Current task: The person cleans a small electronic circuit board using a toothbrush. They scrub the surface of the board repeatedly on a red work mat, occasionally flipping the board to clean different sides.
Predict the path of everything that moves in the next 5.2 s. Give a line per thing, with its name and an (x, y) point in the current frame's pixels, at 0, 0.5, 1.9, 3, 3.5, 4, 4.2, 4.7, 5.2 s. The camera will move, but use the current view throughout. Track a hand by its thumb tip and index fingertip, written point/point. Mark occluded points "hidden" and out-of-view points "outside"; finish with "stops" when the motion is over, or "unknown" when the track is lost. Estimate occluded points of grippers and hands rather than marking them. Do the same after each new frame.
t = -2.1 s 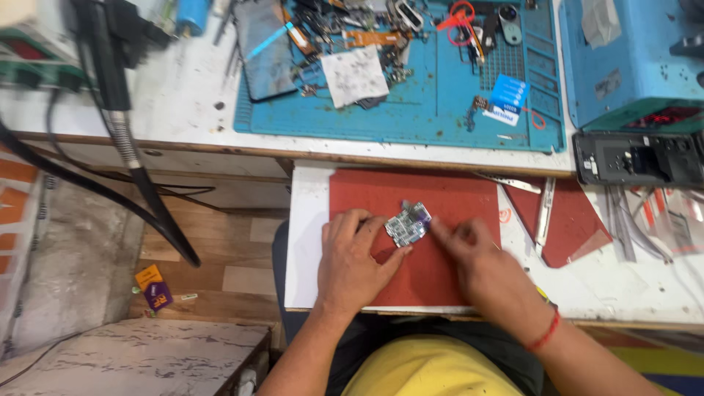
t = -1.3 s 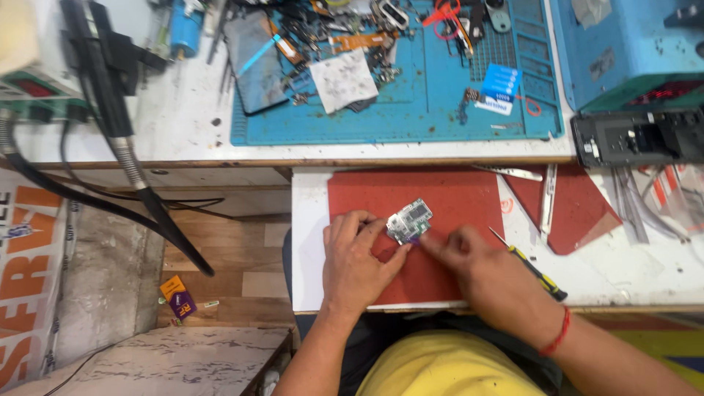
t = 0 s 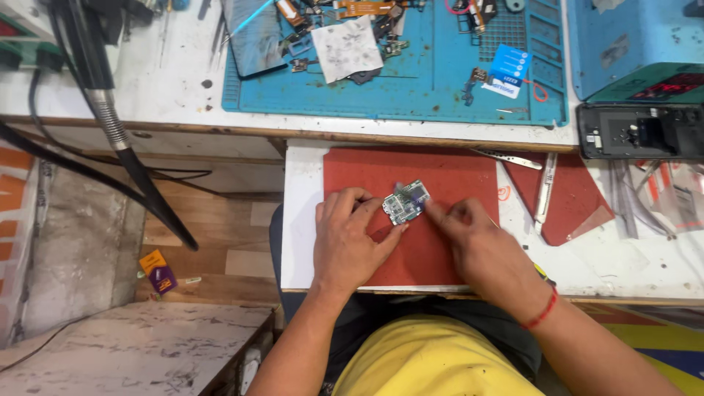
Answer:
purple toothbrush: (424, 206) (421, 222) (419, 208) (440, 191) (429, 193) (423, 214) (410, 212) (432, 201) (424, 197)
left hand: (402, 229)/(384, 202) (404, 228)/(385, 199) (406, 229)/(384, 193) (403, 227)/(384, 200) (403, 228)/(383, 198) (404, 226)/(383, 195) (405, 226)/(380, 188) (405, 230)/(385, 198) (408, 231)/(384, 205)
right hand: (458, 239)/(429, 201) (468, 257)/(426, 217) (462, 244)/(427, 205) (468, 223)/(447, 188) (465, 224)/(438, 187) (458, 243)/(428, 203) (455, 244)/(418, 203) (464, 231)/(438, 193) (462, 236)/(430, 194)

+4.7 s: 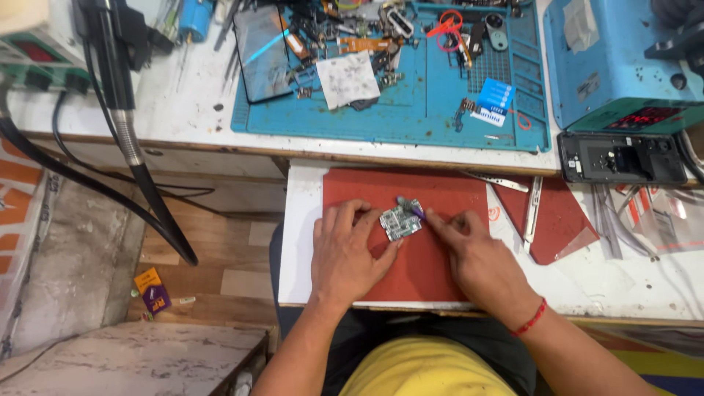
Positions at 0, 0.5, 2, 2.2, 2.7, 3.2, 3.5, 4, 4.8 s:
purple toothbrush: (424, 217) (415, 213) (427, 212) (423, 215) (422, 220) (429, 208) (428, 221) (418, 230) (417, 229)
right hand: (455, 245)/(429, 209) (453, 250)/(421, 210) (465, 244)/(434, 206) (460, 245)/(429, 211) (464, 251)/(430, 216) (467, 240)/(439, 205) (469, 263)/(439, 219) (455, 263)/(422, 225) (457, 259)/(422, 226)

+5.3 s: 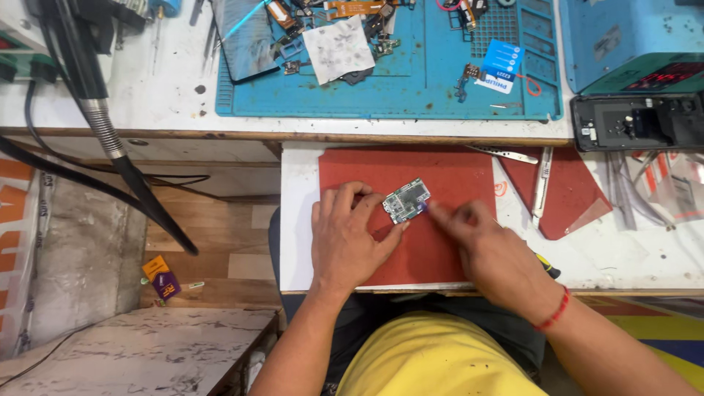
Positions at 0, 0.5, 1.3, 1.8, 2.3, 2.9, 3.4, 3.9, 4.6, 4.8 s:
purple toothbrush: (425, 208) (430, 200) (425, 214) (415, 222) (407, 214) (426, 190) (427, 188) (426, 195) (426, 194) (418, 207)
right hand: (466, 244)/(434, 205) (469, 235)/(438, 196) (467, 253)/(427, 209) (451, 247)/(417, 212) (452, 242)/(411, 208) (457, 215)/(430, 184) (459, 217)/(433, 185) (462, 225)/(432, 187) (460, 228)/(431, 189) (448, 232)/(424, 195)

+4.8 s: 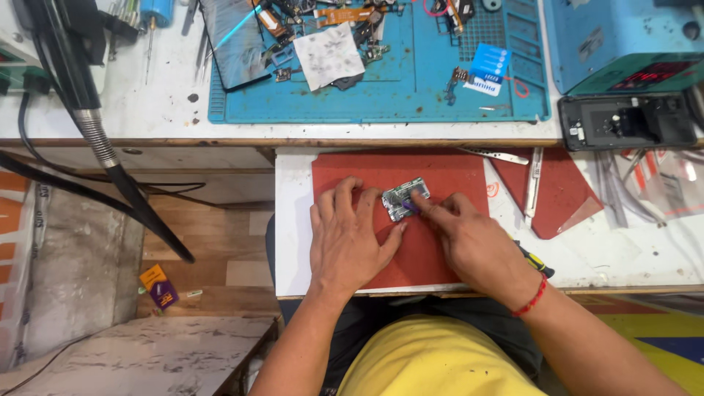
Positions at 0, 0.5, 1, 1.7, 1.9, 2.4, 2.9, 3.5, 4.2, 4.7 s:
small green circuit board: (406, 199) (397, 204) (398, 206) (399, 199) (397, 207) (397, 207) (397, 207) (384, 210) (400, 203) (404, 208)
purple toothbrush: (411, 206) (415, 206) (422, 197) (421, 207) (410, 198) (404, 251) (396, 270) (369, 225) (378, 230) (364, 225)
left hand: (402, 227)/(377, 190) (405, 220)/(377, 190) (408, 225)/(377, 200) (404, 225)/(376, 197) (411, 230)/(384, 205) (394, 250)/(409, 263) (386, 292)/(401, 267) (364, 262)/(366, 234) (375, 255)/(376, 237) (363, 246)/(363, 233)
right hand: (442, 230)/(418, 194) (449, 237)/(421, 206) (451, 227)/(428, 195) (460, 240)/(422, 202) (435, 223)/(416, 191) (421, 255)/(421, 204) (436, 231)/(416, 218) (420, 220)/(406, 190) (420, 207)/(405, 186) (419, 206)/(410, 185)

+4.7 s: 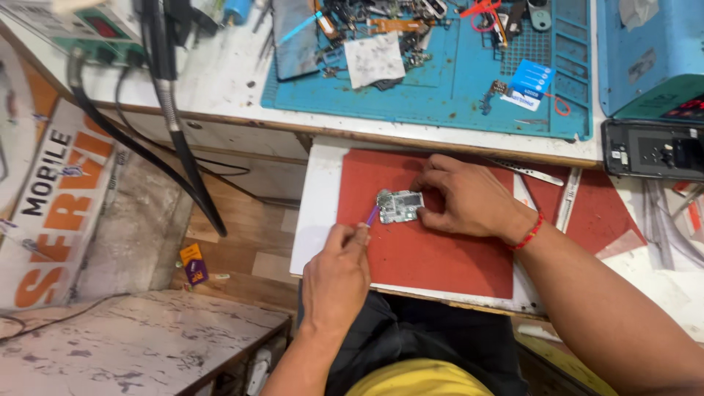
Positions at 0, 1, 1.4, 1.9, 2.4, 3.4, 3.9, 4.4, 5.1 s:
purple toothbrush: (367, 222) (372, 226) (369, 229) (364, 223) (358, 223) (382, 219) (394, 230) (386, 227) (398, 225)
left hand: (364, 243)/(366, 231) (368, 245)/(371, 231) (364, 246)/(368, 234) (357, 243)/(362, 232) (352, 244)/(356, 230) (375, 237)/(375, 227) (384, 254)/(386, 233) (379, 246)/(383, 234) (392, 242)/(395, 230)
right hand: (424, 212)/(419, 191) (422, 217)/(416, 195) (423, 214)/(416, 193) (422, 213)/(415, 191) (421, 213)/(414, 191) (422, 212)/(415, 192) (423, 212)/(418, 192) (423, 213)/(419, 192) (438, 317)/(434, 296)

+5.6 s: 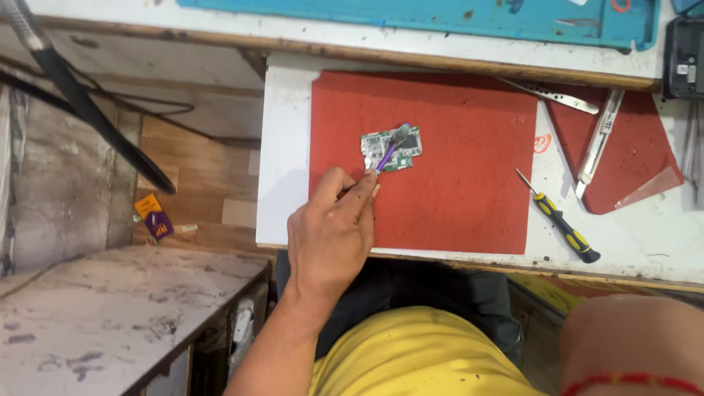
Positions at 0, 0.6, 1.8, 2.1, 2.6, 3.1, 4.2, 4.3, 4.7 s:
purple toothbrush: (378, 168) (385, 181) (356, 184) (371, 194) (344, 173) (352, 178) (357, 178) (356, 180) (348, 173)
left hand: (374, 190)/(375, 175) (379, 210)/(380, 187) (342, 214)/(349, 189) (358, 214)/(365, 198) (338, 195)/(338, 185) (347, 202)/(348, 191) (346, 200)/(352, 195) (349, 200)/(350, 200) (338, 198)/(340, 185)
right hand: (453, 291)/(447, 262) (433, 163)/(420, 127) (427, 164)/(417, 135) (428, 164)/(418, 135) (429, 164)/(418, 136) (421, 175)/(417, 132) (427, 164)/(417, 134) stops

